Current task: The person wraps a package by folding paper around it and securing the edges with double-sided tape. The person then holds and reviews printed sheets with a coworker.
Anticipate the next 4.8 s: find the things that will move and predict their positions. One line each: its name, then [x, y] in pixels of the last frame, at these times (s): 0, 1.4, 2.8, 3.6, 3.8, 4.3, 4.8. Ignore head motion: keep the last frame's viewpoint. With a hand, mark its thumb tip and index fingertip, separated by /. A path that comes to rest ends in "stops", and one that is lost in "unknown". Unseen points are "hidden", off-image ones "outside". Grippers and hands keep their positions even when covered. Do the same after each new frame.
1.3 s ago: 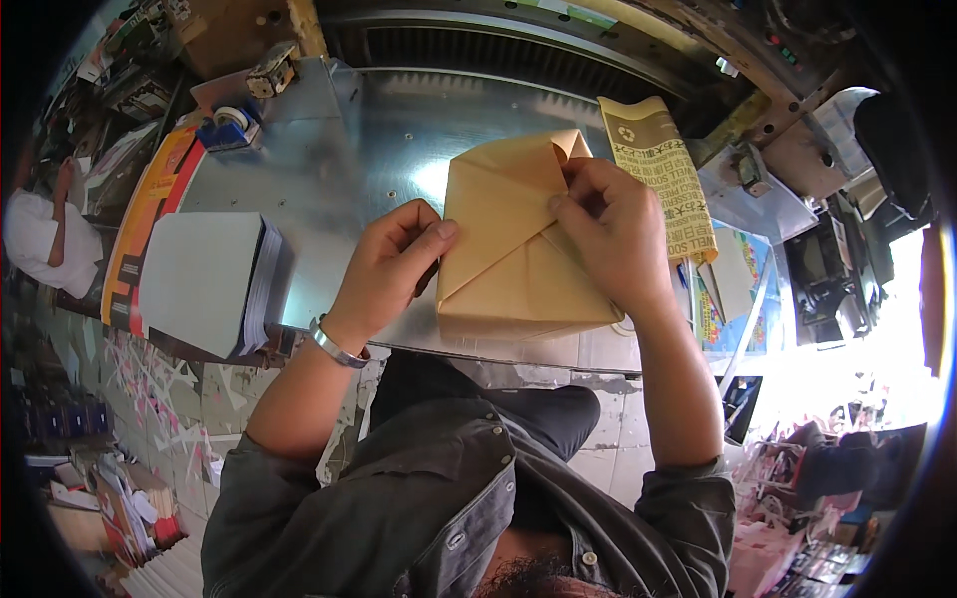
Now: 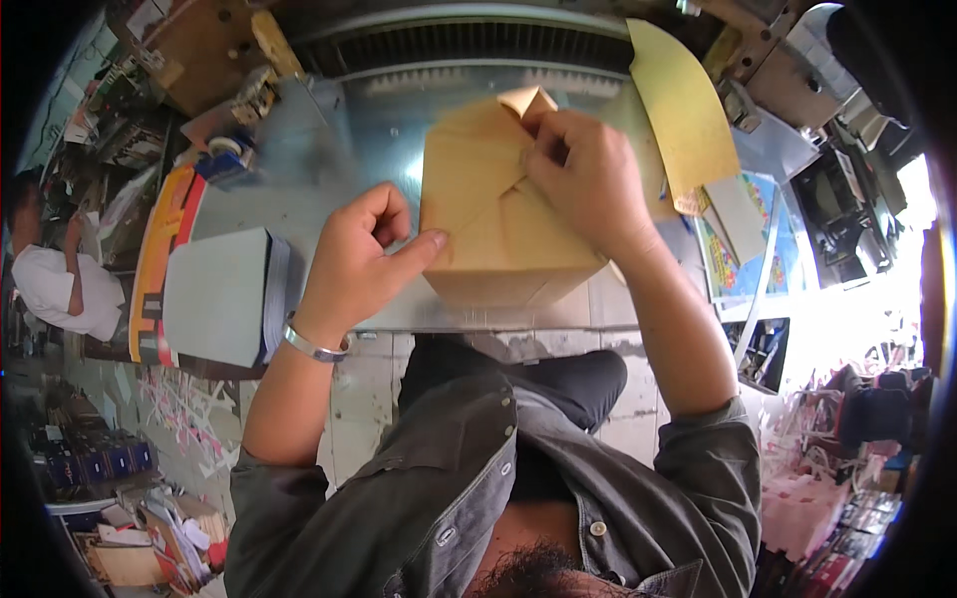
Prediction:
brown paper-wrapped package: [501, 206] [508, 212] [511, 207] [513, 207] [516, 212] [516, 230] [511, 244]
left hand: [430, 235]/[419, 238] [473, 198]/[492, 171] [483, 198]/[491, 177] [478, 191]/[510, 143] [486, 194]/[520, 146] [485, 207]/[521, 171] [494, 213]/[530, 154]
right hand: [535, 156]/[537, 144] [510, 81]/[488, 71] [494, 83]/[503, 95] [496, 79]/[502, 83] [501, 77]/[512, 85] [521, 135]/[522, 132] [531, 226]/[523, 189]

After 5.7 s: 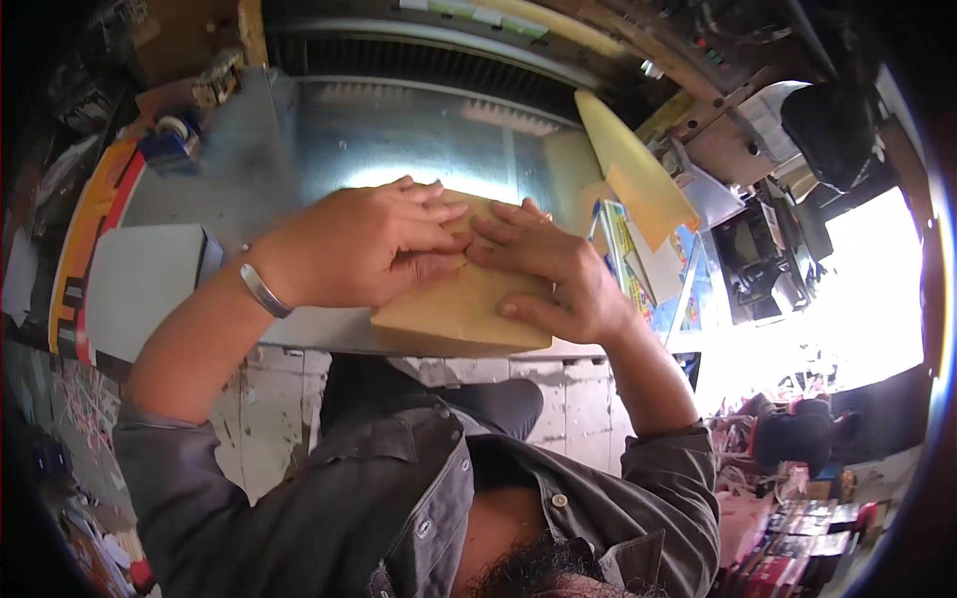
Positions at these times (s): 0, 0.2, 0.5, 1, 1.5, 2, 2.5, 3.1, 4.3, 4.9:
brown paper-wrapped package: [464, 281] [482, 284] [468, 276] [471, 276] [472, 276] [478, 268] [467, 258] [482, 278] [486, 268] [487, 253]
white double-sided tape roll: [567, 301] [567, 301] [567, 301] [567, 301] [567, 301] [567, 301] [567, 301] [560, 293] [574, 377] [514, 436]
left hand: [436, 267]/[459, 240] [457, 280]/[471, 242] [445, 311]/[456, 258] [447, 308]/[453, 254] [450, 310]/[454, 259] [505, 349]/[469, 259] [517, 360]/[474, 280] [450, 293]/[467, 164] [458, 361]/[478, 297] [508, 367]/[509, 262]
right hand: [504, 311]/[480, 243] [506, 291]/[493, 254] [498, 217]/[503, 203] [411, 198]/[430, 186] [522, 221]/[531, 194] [516, 251]/[507, 235] [517, 228]/[524, 220] [561, 288]/[576, 269] [595, 367]/[600, 361] [561, 378]/[545, 372]

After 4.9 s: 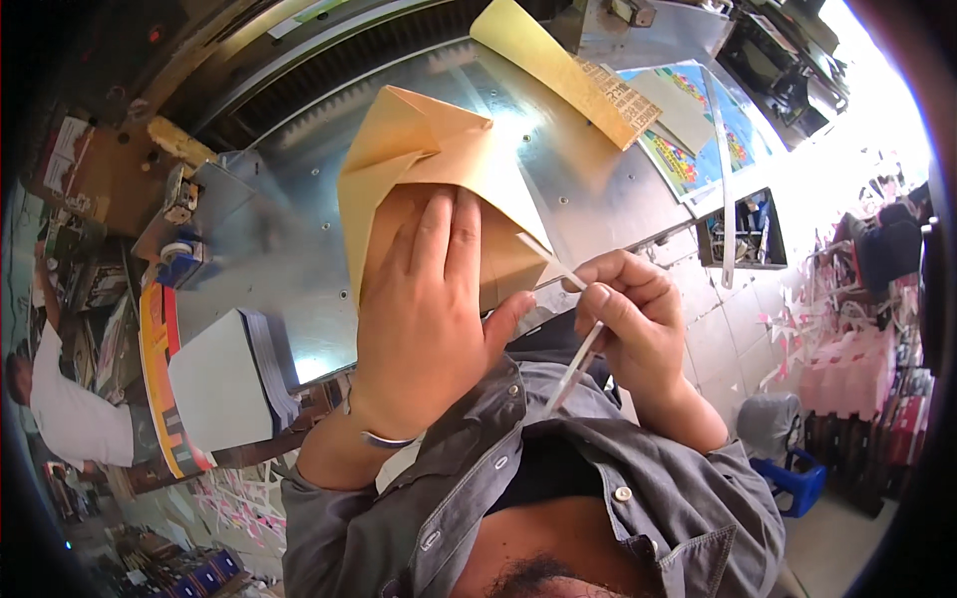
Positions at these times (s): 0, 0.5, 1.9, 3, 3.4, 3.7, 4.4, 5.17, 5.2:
white double-sided tape roll: [577, 363] [513, 353] [564, 356] [562, 351] [557, 348] [552, 338] [556, 340] hidden hidden
left hand: [526, 297]/[462, 194] [509, 292]/[471, 127] [459, 211]/[466, 152] [447, 277]/[449, 220] [451, 279]/[448, 220] [454, 272]/[457, 221] [460, 285]/[474, 241] [465, 279]/[498, 208] [465, 281]/[500, 209]
right hand: [585, 284]/[569, 284] [532, 295]/[517, 254] [538, 258]/[540, 268] [528, 248]/[537, 262] [523, 237]/[523, 264] [532, 242]/[538, 252] [542, 241]/[555, 251] [538, 248]/[565, 254] [537, 250]/[566, 256]

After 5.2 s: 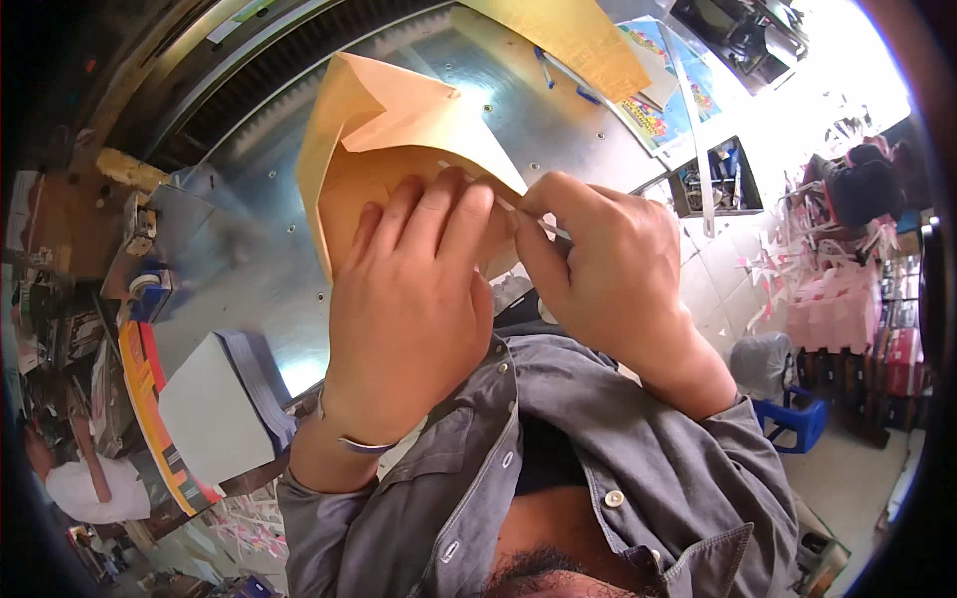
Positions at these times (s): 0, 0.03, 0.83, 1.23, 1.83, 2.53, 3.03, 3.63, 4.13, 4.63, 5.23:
brown paper-wrapped package: [410, 167] [410, 167] [410, 166] [411, 174] [410, 169] [404, 176] [378, 203] [392, 222] [383, 209] [384, 217] [388, 221]
white double-sided tape roll: hidden hidden hidden [661, 294] [655, 291] [596, 260] [540, 209] [445, 207] [435, 207] [407, 169] [417, 175]
left hand: [451, 263]/[478, 182] [452, 264]/[480, 183] [455, 288]/[493, 211] [478, 283]/[495, 202] [492, 290]/[515, 210] [481, 290]/[472, 225] [330, 294]/[219, 284] [385, 314]/[305, 303] [382, 308]/[353, 291] [384, 308]/[354, 293] [388, 313]/[355, 299]
right hand: [526, 220]/[555, 223] [526, 223]/[557, 225] [528, 247]/[537, 230] [590, 343]/[588, 193] [649, 292]/[626, 155] [576, 308]/[521, 206] [553, 175]/[554, 157] [347, 255]/[357, 239] [342, 253]/[342, 237] [354, 209]/[322, 196] [355, 198]/[336, 193]

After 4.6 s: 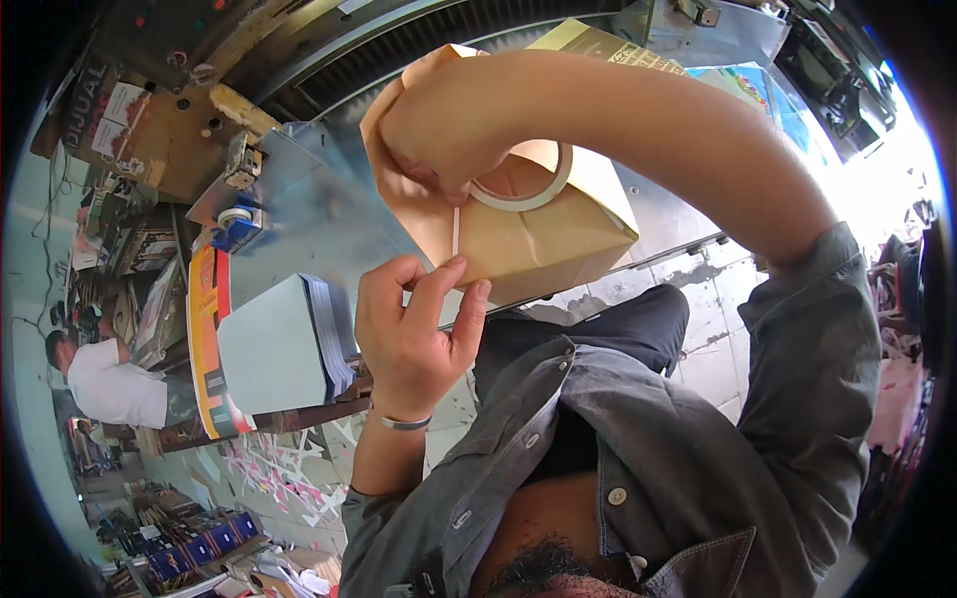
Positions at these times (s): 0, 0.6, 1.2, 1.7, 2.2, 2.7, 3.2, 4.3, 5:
brown paper-wrapped package: [501, 202] [504, 206] [515, 174] [512, 180] [530, 203] [519, 198] [514, 200] [506, 204] [514, 169]
white double-sided tape roll: [519, 167] [527, 175] [711, 127] [656, 201] stops
left hand: [479, 284]/[457, 263] [482, 289]/[457, 268] [562, 276]/[454, 206] [551, 331]/[447, 248] [533, 325]/[463, 260] [459, 294]/[401, 255] [470, 287]/[427, 261] [468, 289]/[424, 261] [604, 283]/[597, 243]
right hand: [471, 190]/[442, 172] [475, 180]/[456, 172] [616, 34]/outside [635, 119]/[649, 100] [486, 181]/[470, 169] [502, 187]/[487, 178] [493, 188]/[481, 174] [494, 181]/[495, 175] [655, 188]/[627, 184]

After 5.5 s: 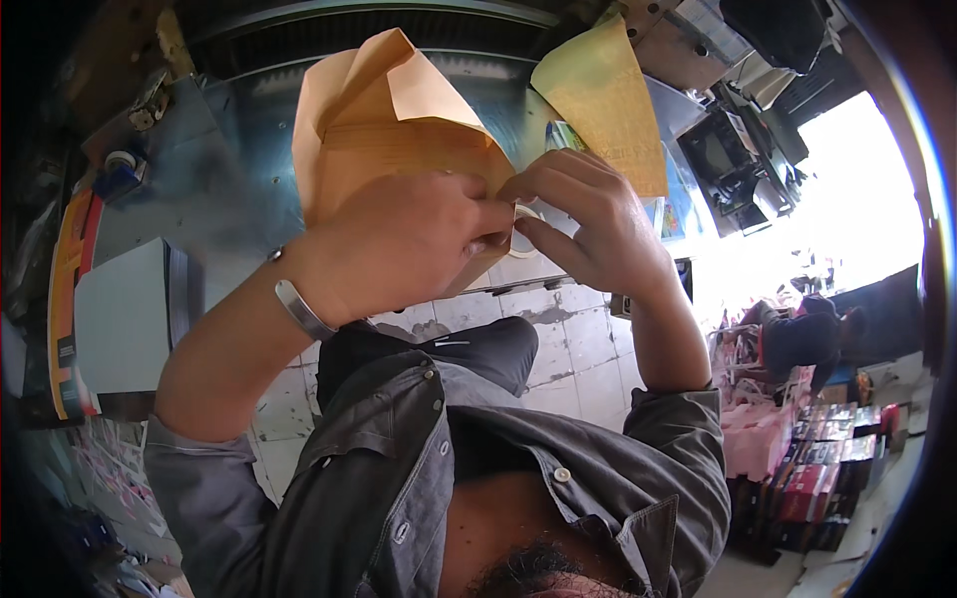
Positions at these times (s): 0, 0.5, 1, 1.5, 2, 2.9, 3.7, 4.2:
left hand: [481, 248]/[491, 238] [481, 244]/[492, 236] [475, 242]/[483, 235] [469, 243]/[483, 235] [462, 246]/[475, 234] [477, 237]/[455, 230] [471, 236]/[465, 226] [467, 242]/[469, 227]
right hand: [527, 222]/[517, 200] [522, 220]/[509, 173] [521, 229]/[512, 174] [521, 244]/[510, 174] [524, 248]/[512, 176] [557, 251]/[561, 186] [592, 257]/[585, 200] [598, 254]/[591, 203]

